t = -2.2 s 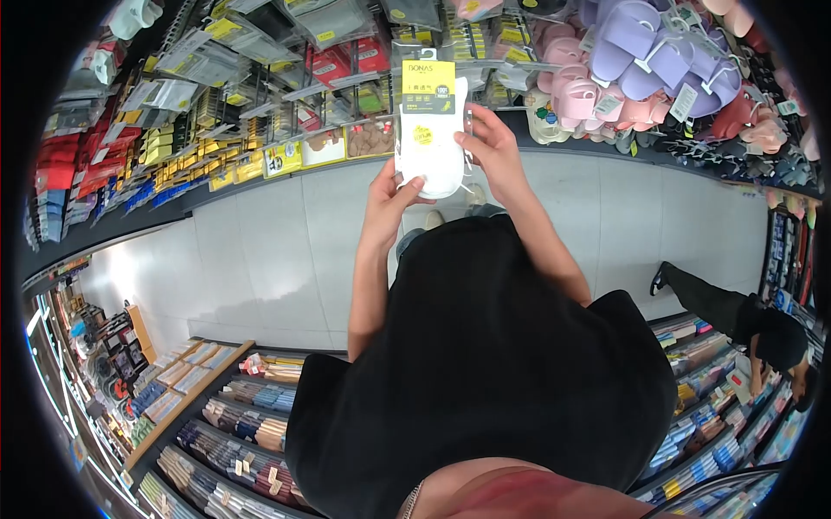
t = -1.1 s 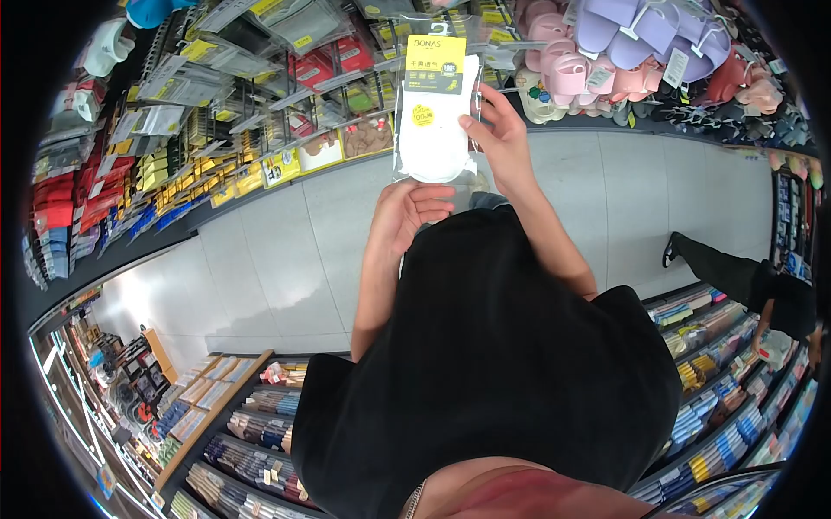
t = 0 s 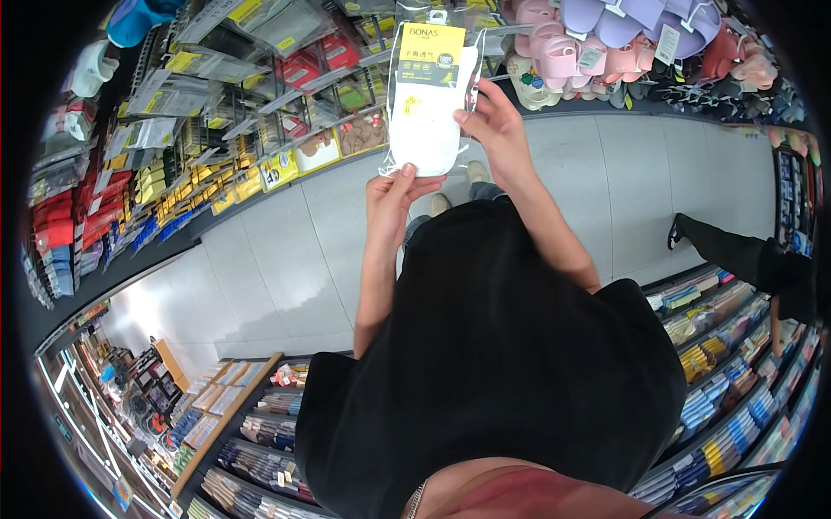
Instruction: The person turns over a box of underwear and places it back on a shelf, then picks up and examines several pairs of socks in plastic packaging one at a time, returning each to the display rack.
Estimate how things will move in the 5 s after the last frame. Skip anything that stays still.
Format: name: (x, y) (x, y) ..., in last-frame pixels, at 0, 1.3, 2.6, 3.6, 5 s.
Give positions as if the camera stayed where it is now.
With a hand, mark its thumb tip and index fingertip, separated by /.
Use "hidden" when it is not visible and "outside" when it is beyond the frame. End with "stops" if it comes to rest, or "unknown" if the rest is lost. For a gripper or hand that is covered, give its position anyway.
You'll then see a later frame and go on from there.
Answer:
white socks in plastic pack with yellow label: (428, 97) (439, 111) (447, 95) (438, 110) (478, 103)
left hand: (409, 163)/(426, 163) (390, 167)/(414, 153) (375, 164)/(404, 147) (402, 189)/(401, 144) (448, 197)/(446, 141)
right hand: (457, 114)/(464, 80) (475, 86)/(471, 68) (491, 23)/(483, 17) (503, 31)/(483, 17) (492, 92)/(460, 65)

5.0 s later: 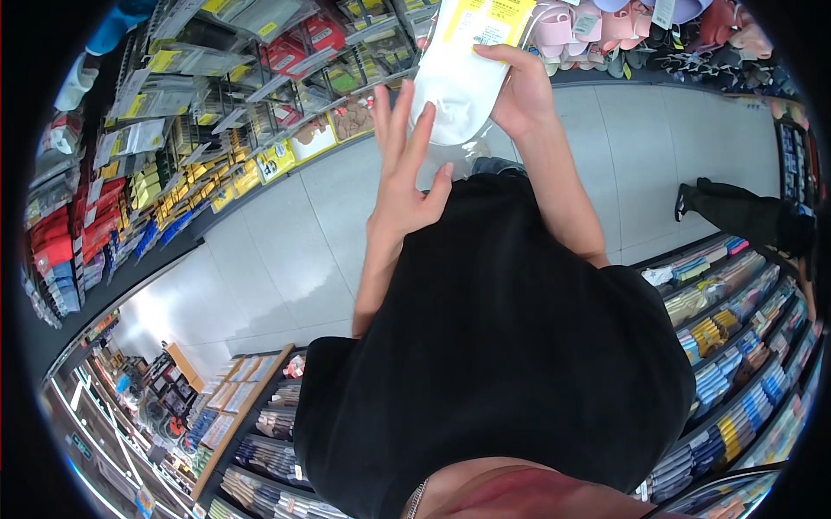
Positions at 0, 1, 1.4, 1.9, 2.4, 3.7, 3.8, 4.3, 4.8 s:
white socks in plastic pack with yellow label: (470, 62) (452, 76) (463, 73) (468, 80) (465, 96) (431, 105) (439, 95) (469, 59) (465, 69)
left hand: (446, 164)/(438, 102) (429, 169)/(425, 166) (444, 157)/(410, 118) (438, 155)/(431, 133) (443, 171)/(452, 176) (430, 172)/(425, 177) (442, 161)/(436, 165) (484, 130)/(463, 97) (454, 75)/(441, 60)
right hand: (484, 49)/(448, 26) (465, 60)/(431, 43) (475, 62)/(441, 37) (479, 72)/(449, 45) (476, 81)/(460, 67) (434, 102)/(437, 98) (439, 99)/(441, 94) (484, 59)/(470, 55) (475, 69)/(469, 60)

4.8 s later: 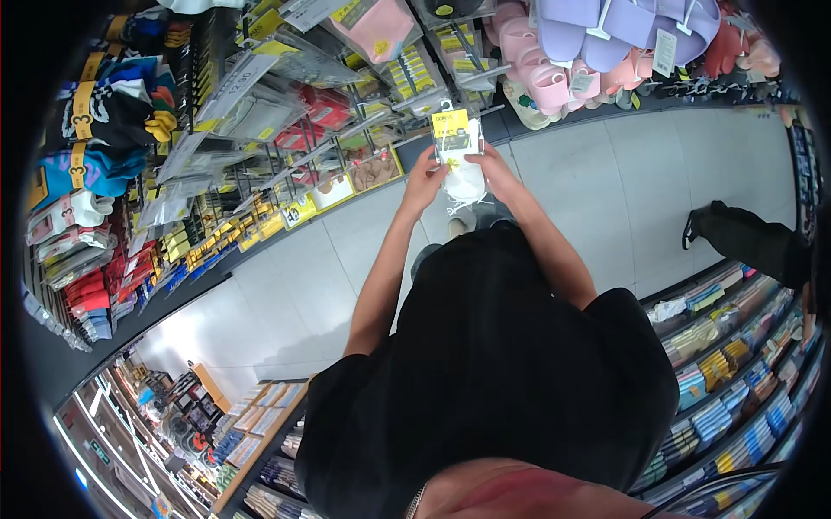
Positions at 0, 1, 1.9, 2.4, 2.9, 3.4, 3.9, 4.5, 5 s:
white socks in plastic pack with yellow label: (458, 156) (426, 112) stops
white ankle socks in plastic pack with yellow label: hidden hidden hidden hidden hidden (467, 95) (472, 92) (482, 112) (485, 141)
left hand: (447, 167)/(435, 147) (423, 129)/(405, 113) (412, 258)/(407, 250) (442, 285)/(439, 277) (451, 245)/(451, 244) (477, 147)/(472, 148) (475, 82)/(444, 74) (484, 112)/(468, 109) (487, 146)/(479, 138)
right hand: (466, 157)/(462, 143) (436, 113)/(438, 104) (540, 213)/(539, 215) (554, 250)/(554, 248) (580, 208)/(578, 207) (557, 169)/(556, 165) (484, 82)/(483, 64) (500, 95)/(496, 96) (510, 128)/(502, 124)

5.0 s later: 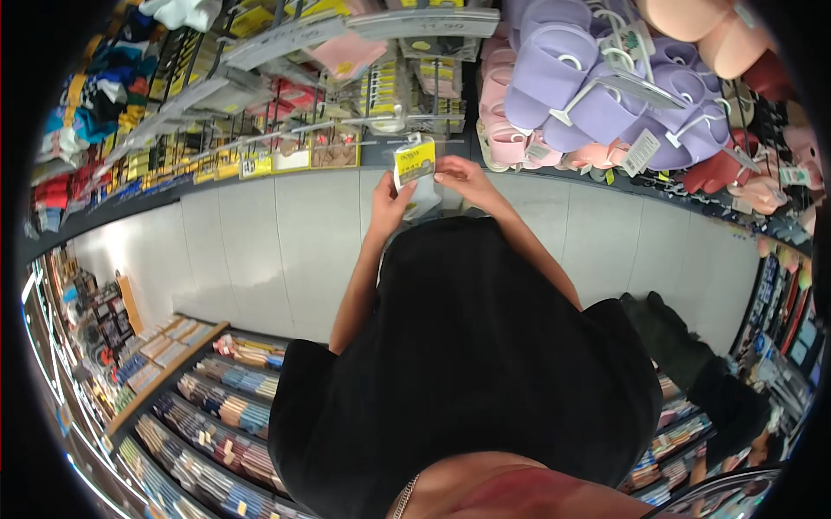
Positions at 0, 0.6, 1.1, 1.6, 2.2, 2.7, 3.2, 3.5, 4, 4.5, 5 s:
white ankle socks in plastic pack with yellow label: (417, 176) (391, 172) (397, 144) (411, 154) (384, 154) (440, 152) (472, 157) (478, 164) (466, 151) (447, 134) (440, 130)
left hand: (412, 184)/(409, 173) (389, 190)/(393, 174) (401, 187)/(402, 165) (405, 191)/(401, 180) (401, 191)/(391, 189) (418, 176)/(406, 147) (449, 171)/(450, 158) (466, 171)/(467, 170) (454, 165)/(451, 155) (433, 156)/(425, 143) (452, 191)/(454, 183)
right hand: (438, 176)/(434, 169) (423, 179)/(422, 177) (408, 179)/(405, 143) (422, 154)/(413, 147) (425, 152)/(441, 122) (458, 145)/(456, 135) (481, 149)/(482, 134) (485, 155)/(485, 147) (469, 145)/(468, 135) (450, 127)/(457, 122) (460, 130)/(463, 132)

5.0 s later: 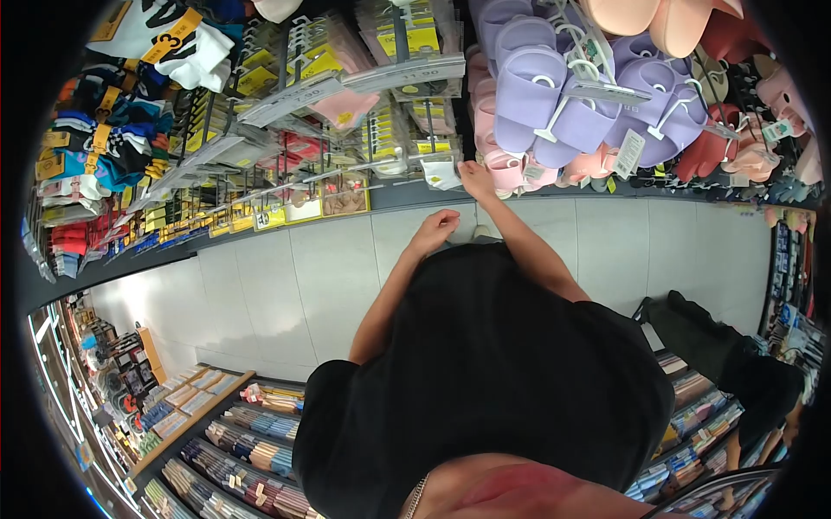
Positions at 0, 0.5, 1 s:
left hand: (459, 222)/(460, 215) (446, 230)/(448, 227) (400, 159)/(400, 137)
right hand: (459, 163)/(462, 165) (453, 152)/(458, 152) (464, 132)/(470, 111)

